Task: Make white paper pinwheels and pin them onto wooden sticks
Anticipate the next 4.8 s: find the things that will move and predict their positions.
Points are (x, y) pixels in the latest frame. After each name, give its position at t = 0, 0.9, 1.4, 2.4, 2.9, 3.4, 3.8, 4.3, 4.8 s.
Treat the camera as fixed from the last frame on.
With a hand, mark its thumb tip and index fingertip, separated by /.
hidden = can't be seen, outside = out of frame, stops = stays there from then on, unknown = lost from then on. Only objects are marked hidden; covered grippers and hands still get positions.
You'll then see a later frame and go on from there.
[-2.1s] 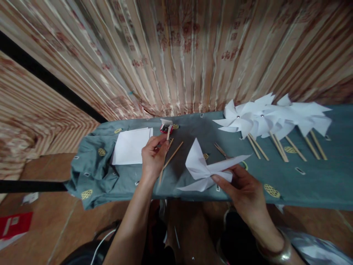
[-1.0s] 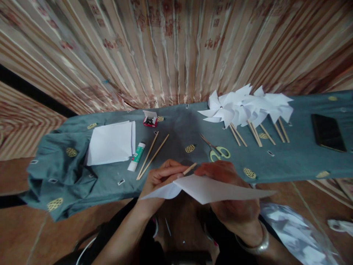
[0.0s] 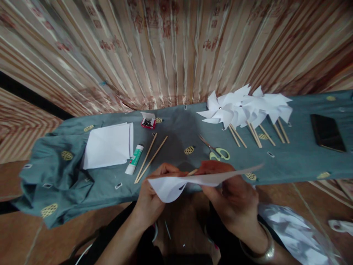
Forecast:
white paper pinwheel: (188, 181) (185, 169) (185, 168) (194, 154) (192, 152) (186, 146) (171, 131) (164, 124) (167, 121)
wooden stick: (190, 174) hidden hidden (179, 172) (179, 176) (174, 172) (162, 172) (161, 164) (167, 156)
left hand: (185, 182)/(188, 180) (184, 179)/(184, 183) (180, 176)/(184, 179) (181, 179)/(183, 178) (183, 176)/(181, 183) (178, 172)/(178, 177) (169, 162)/(166, 158) (164, 156)/(161, 150) (169, 164)/(168, 157)
right hand: (201, 178)/(200, 169) (191, 170)/(192, 161) (187, 167)/(189, 160) (197, 155)/(198, 147) (194, 153)/(195, 147) (195, 150)/(193, 145) (190, 153)/(189, 151) (158, 181)/(159, 184) (164, 175)/(162, 177)

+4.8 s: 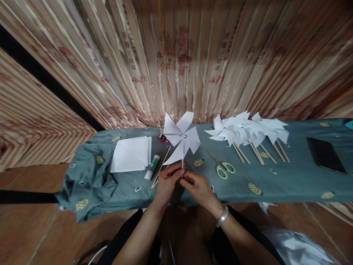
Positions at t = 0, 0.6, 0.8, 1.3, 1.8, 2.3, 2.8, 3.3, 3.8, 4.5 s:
white paper pinwheel: (184, 136) (190, 144) (193, 146) (192, 145) (192, 147) (193, 148) (196, 148) (195, 149) (193, 148) (204, 154)
wooden stick: (183, 164) (186, 174) (188, 175) (187, 174) (188, 166) (188, 176) (190, 164) (190, 164) (189, 173) (193, 181)
left hand: (185, 170)/(183, 165) (189, 174)/(188, 170) (191, 175)/(190, 171) (189, 174)/(188, 171) (190, 174)/(189, 169) (191, 175)/(190, 170) (191, 175)/(190, 170) (191, 174)/(190, 170) (191, 175)/(189, 170) (197, 181)/(195, 177)
right hand: (179, 180)/(177, 182) (203, 156)/(204, 150) (203, 156)/(205, 148) (202, 159)/(201, 154) (201, 162)/(201, 156) (206, 159)/(205, 155) (202, 163)/(201, 157) (200, 164)/(199, 158) (200, 164)/(200, 157) (211, 157)/(209, 154)

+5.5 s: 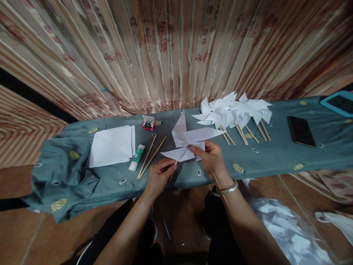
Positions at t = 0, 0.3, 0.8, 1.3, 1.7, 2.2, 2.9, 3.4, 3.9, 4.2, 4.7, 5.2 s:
white paper pinwheel: (188, 144) (190, 151) (187, 175) (196, 166) (199, 163) (198, 163) (198, 156) (198, 155) (203, 147) (200, 148) (172, 167) (167, 170)
wooden stick: (175, 163) (173, 161) (179, 152) (184, 163) (181, 167) (180, 168) (182, 167) (181, 167) (180, 169) (181, 171) (170, 201) (169, 209)
left hand: (177, 166)/(177, 163) (176, 163)/(176, 162) (171, 165)/(173, 163) (177, 172)/(179, 169) (176, 173)/(180, 171) (175, 173)/(178, 173) (175, 173)/(179, 168) (175, 173)/(180, 169) (177, 174)/(182, 170) (181, 179)/(183, 174) (174, 208)/(174, 199) (173, 209)/(172, 202)
right hand: (189, 148)/(192, 145) (191, 158)/(191, 156) (196, 178)/(188, 176) (207, 172)/(202, 160) (212, 168)/(206, 156) (210, 166)/(205, 157) (209, 159)/(205, 155) (208, 159)/(204, 156) (206, 151)/(205, 150) (202, 150)/(201, 146) (172, 170)/(171, 165) (170, 171)/(173, 170)

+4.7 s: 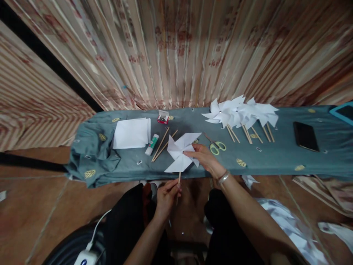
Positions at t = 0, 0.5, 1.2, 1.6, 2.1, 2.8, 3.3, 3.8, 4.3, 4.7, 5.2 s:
white paper pinwheel: (183, 152) (178, 156) (177, 156) (177, 156) (176, 155) (177, 155) (176, 158) (176, 158) (176, 159) (176, 158) (177, 156)
wooden stick: (179, 180) (178, 187) stops
right hand: (184, 153)/(182, 151) (180, 157)/(182, 157) (181, 156)/(182, 154) (181, 156)/(182, 154) (180, 156)/(184, 155) (177, 153)/(186, 154) (165, 141)/(167, 133) (165, 143)/(168, 133) (165, 143)/(168, 133) (166, 142)/(170, 132) (172, 132)/(172, 128)

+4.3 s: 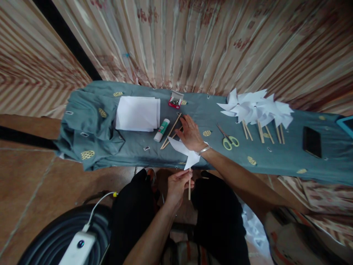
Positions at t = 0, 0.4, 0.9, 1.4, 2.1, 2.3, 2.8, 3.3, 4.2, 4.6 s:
right hand: (176, 130)/(179, 119) (177, 129)/(182, 118) (187, 119)/(184, 114) (192, 139)/(196, 127) (191, 144)/(196, 139) stops

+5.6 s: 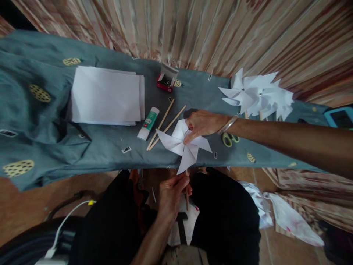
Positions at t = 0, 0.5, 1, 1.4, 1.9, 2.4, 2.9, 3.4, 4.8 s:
white paper pinwheel: (185, 143) (186, 144) (196, 129) (230, 66) (243, 81) (232, 81) (237, 94) (237, 89) (239, 88)
wooden stick: (186, 182) (186, 185) (194, 179) (215, 142) (218, 128) (210, 127) (214, 133) (212, 130) (211, 128)
left hand: (192, 177)/(191, 175) (194, 179)/(189, 175) (203, 178)/(192, 170) (231, 140)/(210, 131) (224, 133)/(214, 125) (217, 134)/(209, 128) (217, 140)/(210, 134) (215, 137)/(208, 133) (213, 138)/(207, 133)
right hand: (184, 145)/(193, 134) (186, 144)/(194, 135) (227, 122)/(221, 116) (225, 144)/(212, 140) (205, 143)/(201, 149) (208, 139)/(205, 142) (257, 116)/(275, 92) (247, 117)/(252, 99) (240, 117)/(232, 110)

